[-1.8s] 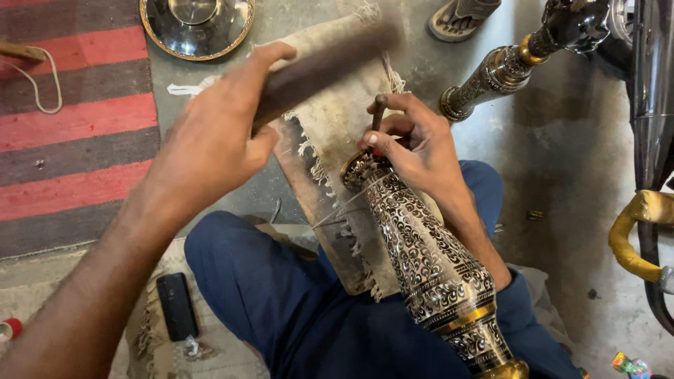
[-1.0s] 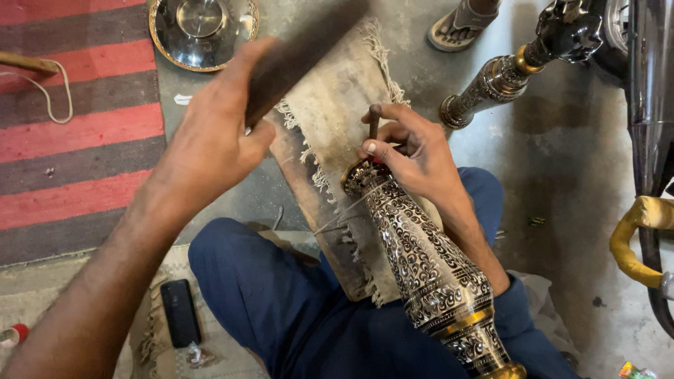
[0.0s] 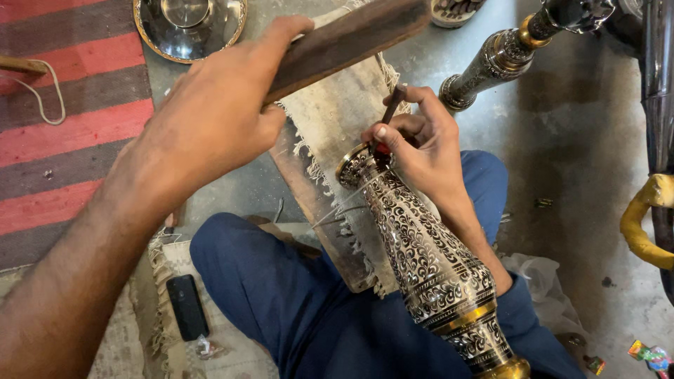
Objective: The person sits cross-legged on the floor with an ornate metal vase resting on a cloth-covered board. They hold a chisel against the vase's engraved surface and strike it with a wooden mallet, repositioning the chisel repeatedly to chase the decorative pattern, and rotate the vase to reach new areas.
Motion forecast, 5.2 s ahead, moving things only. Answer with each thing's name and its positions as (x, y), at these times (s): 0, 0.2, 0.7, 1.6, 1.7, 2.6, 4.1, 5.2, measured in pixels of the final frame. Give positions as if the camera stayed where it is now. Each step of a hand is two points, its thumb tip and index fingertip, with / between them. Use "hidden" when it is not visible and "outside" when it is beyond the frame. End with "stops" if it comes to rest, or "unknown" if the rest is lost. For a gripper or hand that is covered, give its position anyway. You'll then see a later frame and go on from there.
dark wooden mallet stick: (290, 68) (281, 66) (260, 67) (257, 75) (275, 71) (261, 75) hidden (300, 215)
small metal chisel: (386, 116) (386, 117) (381, 114) (378, 116) (378, 114) (376, 117) hidden (405, 113)
engraved black and gold metal vase: (436, 266) (436, 266) (436, 266) (436, 266) (436, 266) (436, 266) (430, 269) (450, 265)
left hand: (270, 107)/(304, 29) (264, 96)/(309, 33) (253, 97)/(270, 23) (259, 96)/(286, 33) (263, 99)/(287, 33) (260, 98)/(286, 25) (399, 135)/(378, 142) (298, 204)/(292, 187)
right hand: (380, 127)/(390, 100) (378, 131)/(389, 102) (375, 126)/(383, 96) (375, 126)/(381, 94) (374, 126)/(381, 94) (373, 128)/(374, 94) (457, 204)/(449, 222) (406, 125)/(400, 104)

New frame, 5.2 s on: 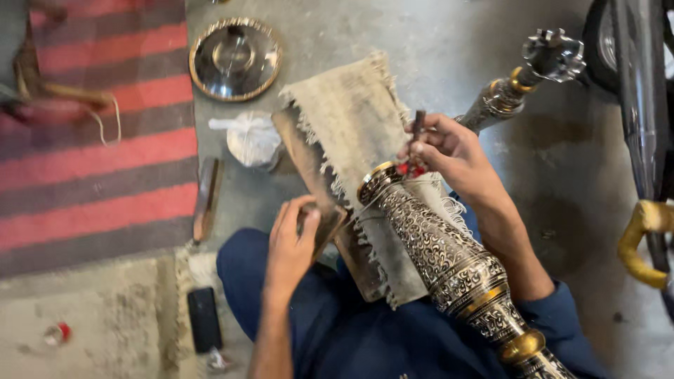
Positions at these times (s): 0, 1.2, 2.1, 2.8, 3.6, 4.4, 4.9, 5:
dark wooden mallet stick: (319, 226) (310, 235) (288, 201) (284, 203) (282, 202) (278, 193) (266, 194) (251, 205)
small metal chisel: (415, 140) (367, 163) (367, 167) (368, 165) (368, 167) (364, 168) (369, 155) (370, 153)
left hand: (319, 216)/(314, 201) (331, 258)/(314, 234) (292, 234)/(264, 183) (288, 230)/(264, 178) (285, 216)/(269, 173) (280, 211)/(268, 169) (288, 215)/(257, 183) (302, 212)/(268, 184)
right hand: (415, 150)/(410, 132) (370, 171)/(359, 153) (368, 175)/(362, 155) (367, 171)/(360, 150) (365, 171)/(359, 152) (366, 174)/(356, 155) (369, 165)/(362, 146) (370, 163)/(365, 145)

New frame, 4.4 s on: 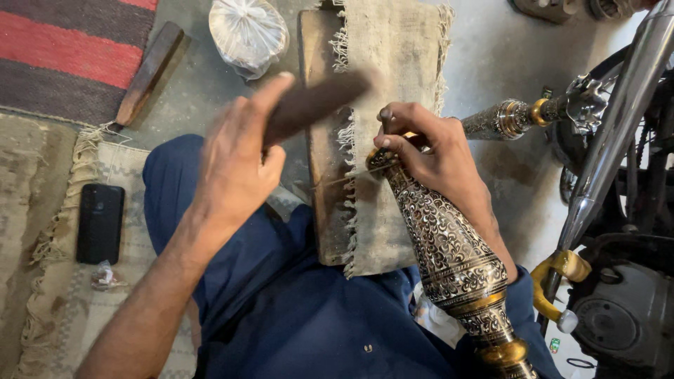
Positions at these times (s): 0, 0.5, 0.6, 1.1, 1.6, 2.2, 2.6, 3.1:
dark wooden mallet stick: (284, 118) (270, 114) (245, 118) (314, 99) (273, 108) (297, 110) (307, 109) (287, 112)
small metal chisel: (385, 132) (397, 121) (398, 119) (398, 122) (399, 121) (396, 129) (396, 129) (389, 132)
left hand: (272, 140)/(289, 83) (283, 149)/(268, 95) (301, 151)/(278, 102) (290, 136)/(311, 64) (264, 120)/(299, 65) (288, 128)/(315, 67) (286, 132)/(314, 70) (277, 123)/(310, 66)
right hand: (384, 139)/(385, 114) (391, 131)/(395, 108) (393, 129)/(398, 107) (394, 131)/(403, 105) (391, 131)/(401, 108) (393, 132)/(406, 117) (393, 134)/(401, 114) (391, 138)/(394, 112)

